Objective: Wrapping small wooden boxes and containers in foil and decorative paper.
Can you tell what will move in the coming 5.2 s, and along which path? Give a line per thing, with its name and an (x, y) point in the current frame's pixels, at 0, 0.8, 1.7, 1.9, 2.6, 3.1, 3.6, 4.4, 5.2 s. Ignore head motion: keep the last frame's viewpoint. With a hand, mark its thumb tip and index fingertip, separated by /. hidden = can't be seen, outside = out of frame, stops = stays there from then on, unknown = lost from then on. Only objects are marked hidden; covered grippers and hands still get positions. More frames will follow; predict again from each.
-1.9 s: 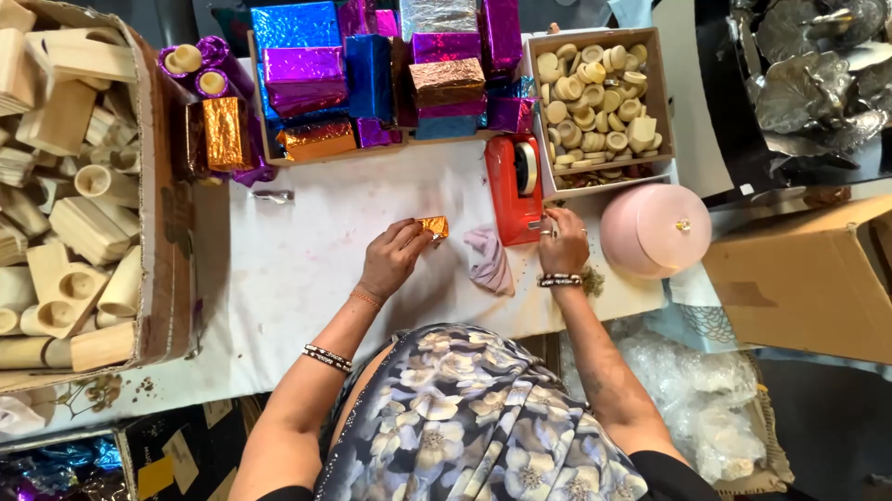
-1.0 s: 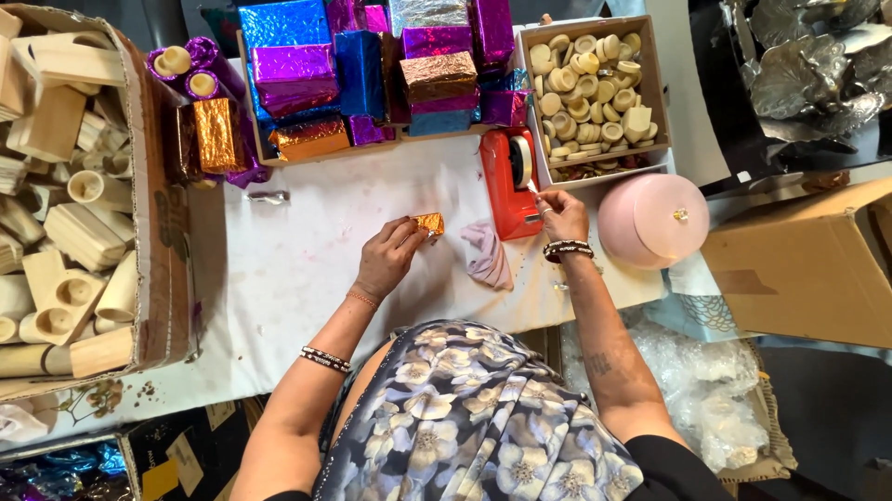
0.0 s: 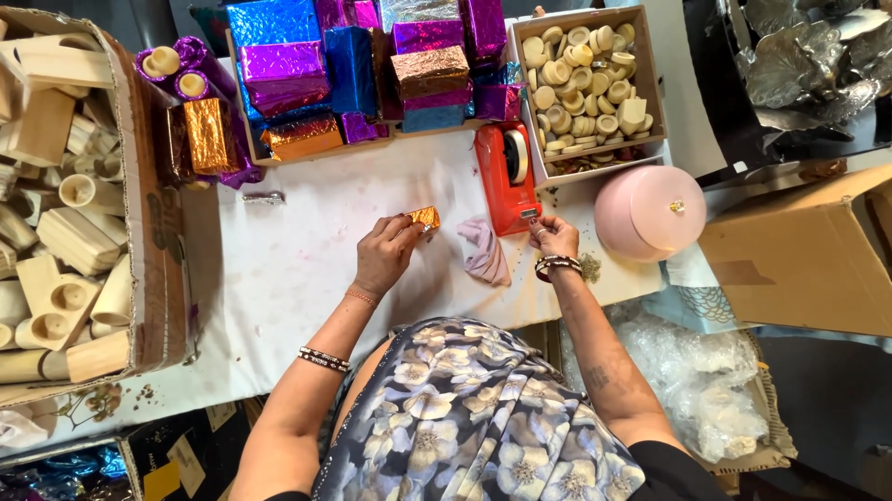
orange foil-wrapped box: (421, 218) (423, 221) (422, 224) (422, 222) (421, 222) (421, 223) (424, 223) (392, 220) (411, 236)
strip of clear tape: (531, 220) (535, 225) (450, 231) (435, 225) hidden hidden hidden hidden hidden
left hand: (416, 234)/(420, 226) (416, 237)/(421, 227) (419, 242)/(425, 230) (419, 242)/(425, 231) (416, 242)/(426, 225) (421, 242)/(424, 227) (425, 241)/(423, 229) (374, 225)/(364, 218) (365, 229)/(377, 232)
right hand: (532, 219)/(534, 222) (533, 221)/(537, 224) (455, 231)/(455, 230) (438, 225)/(439, 228) (436, 232)/(444, 229) (435, 231)/(447, 228) (442, 230)/(451, 227) (464, 238)/(464, 238) (449, 250)/(450, 225)

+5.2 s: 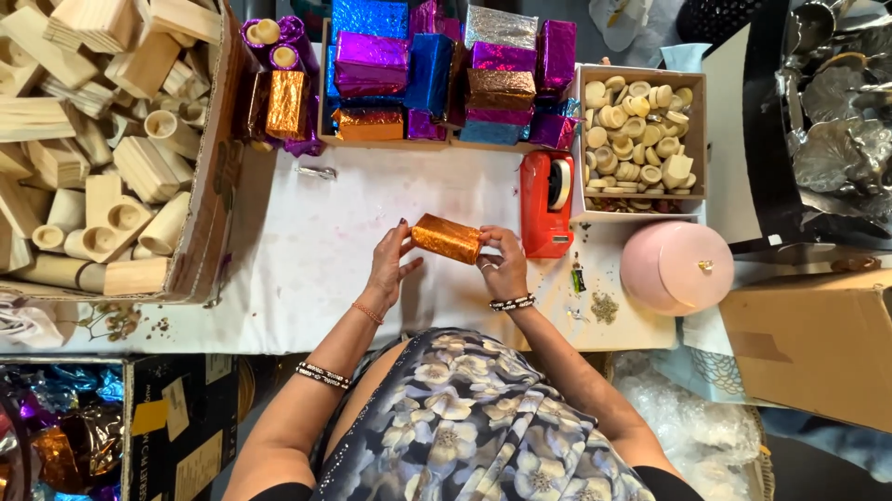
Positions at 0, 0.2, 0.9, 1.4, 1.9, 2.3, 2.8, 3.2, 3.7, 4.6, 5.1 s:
orange foil-wrapped box: (446, 238) (437, 242) (272, 149) (228, 79) (222, 89) stops
small pink cloth: (500, 258) (500, 258) (459, 249) (456, 246) (451, 246) (465, 254) (464, 257) (404, 255) (390, 231) (378, 230) (383, 208)
left hand: (402, 225)/(412, 229) (409, 237)/(407, 239) (263, 166)/(264, 165) (247, 92)/(255, 109) (295, 160)/(285, 163) (351, 262)/(350, 232) (352, 262)/(351, 233) (357, 259)/(353, 232) (373, 290)/(356, 261) (147, 158)/(149, 146) outside
right hand: (476, 260)/(482, 236) (475, 255)/(470, 243) (465, 279)/(473, 254) (468, 278)/(475, 253) (465, 277)/(472, 255) (465, 277)/(476, 253) (483, 279)/(495, 262) (451, 268)/(454, 245) (438, 261)/(433, 230) (442, 270)/(440, 235) (434, 274)/(438, 238)

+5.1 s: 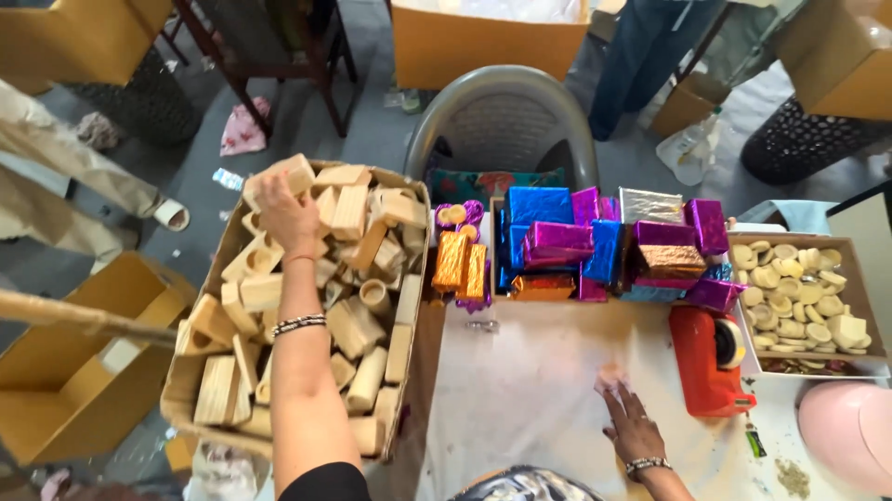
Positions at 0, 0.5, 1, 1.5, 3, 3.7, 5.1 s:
small pink cloth: (610, 379) (626, 387) (617, 380) (611, 380) (542, 398) (531, 425) (588, 400)
long rectangular wooden box: (282, 180) (291, 198) (291, 220) (328, 332) (369, 344) stops
left hand: (306, 196)/(285, 173) (306, 214)/(290, 186) (307, 245)/(285, 216) (338, 360)/(312, 328) (568, 458)/(527, 388) (554, 464)/(537, 408) (563, 457)/(535, 399)
right hand: (606, 433)/(607, 393) (623, 444)/(622, 400) (615, 433)/(613, 392) (610, 432)/(608, 394) (551, 441)/(544, 416) (543, 456)/(535, 432) (597, 423)/(593, 400)

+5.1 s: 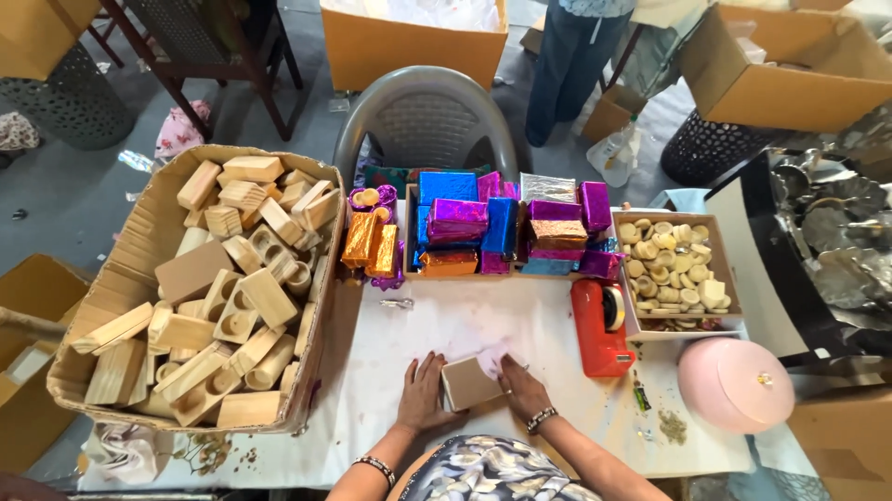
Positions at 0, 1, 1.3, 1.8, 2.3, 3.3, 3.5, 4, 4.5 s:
small pink cloth: (495, 360) (453, 332) (458, 328) (478, 313) (454, 329) (525, 366) (487, 355) (459, 352) (498, 359)
flat square wooden box: (471, 381) (462, 363) (463, 360) (470, 355) (465, 362) (477, 356) (468, 366) (460, 376) (473, 364)
left hand: (466, 410)/(443, 358) (478, 386)/(444, 341) (477, 383)/(442, 340) (478, 383)/(440, 337) (479, 387)/(439, 343) (477, 387)/(443, 347) (479, 393)/(440, 352) (477, 399)/(438, 356) (477, 394)/(439, 348)
right hand: (502, 380)/(500, 360) (457, 338)/(455, 318) (455, 341)/(454, 318) (483, 329)/(481, 304) (448, 339)/(441, 319) (537, 378)/(519, 348) (493, 361)/(488, 327) (456, 357)/(455, 343) (505, 394)/(501, 358)

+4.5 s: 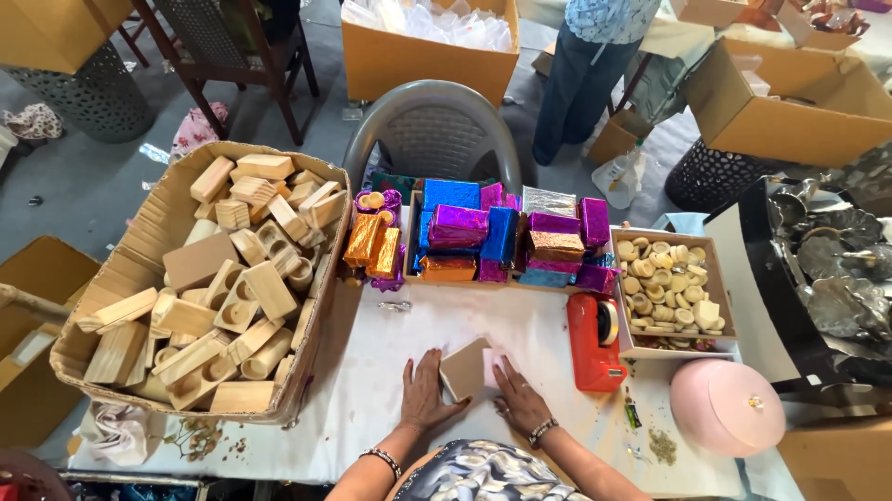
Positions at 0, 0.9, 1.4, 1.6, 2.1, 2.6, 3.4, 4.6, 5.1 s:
small pink cloth: (492, 366) (455, 351) (446, 364) (471, 337) (478, 343) (497, 337) (504, 347) (512, 384) (515, 354)
flat square wooden box: (467, 369) (453, 374) (449, 375) (462, 365) (479, 363) (482, 361) (474, 342) (494, 382) (477, 369)
left hand: (468, 399)/(435, 350) (456, 379)/(453, 363) (459, 376)/(456, 368) (459, 378)/(454, 361) (484, 376)/(471, 356) (491, 378)/(484, 344) (471, 316)/(451, 286) unknown
right hand: (496, 402)/(495, 365) (462, 355)/(457, 346) (454, 362)/(450, 355) (480, 334)/(479, 334) (490, 347)/(486, 342) (507, 338)/(492, 338) (493, 347)/(492, 327) (503, 391)/(509, 363) (509, 374)/(517, 348)

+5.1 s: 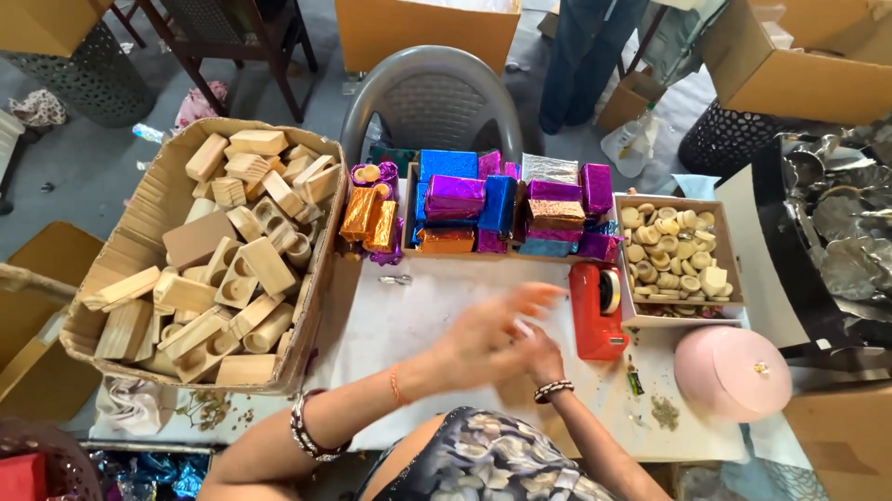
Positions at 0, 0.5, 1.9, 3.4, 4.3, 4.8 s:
small pink cloth: (519, 328) (482, 305) (474, 297) (477, 284) (483, 329) (489, 330)
flat square wooden box: (479, 344) (458, 329) (450, 317) (461, 331) (459, 317) (458, 315)
left hand: (542, 352)/(553, 299) (452, 305)/(455, 299) (436, 296)/(430, 295) (447, 302)/(478, 299) (462, 298)/(446, 275) (456, 298)/(443, 281)
right hand: (512, 348)/(520, 323) (474, 322)/(484, 293) (475, 326)/(480, 296) (482, 294)/(478, 262) (486, 304)/(489, 277) (491, 299)/(482, 277)

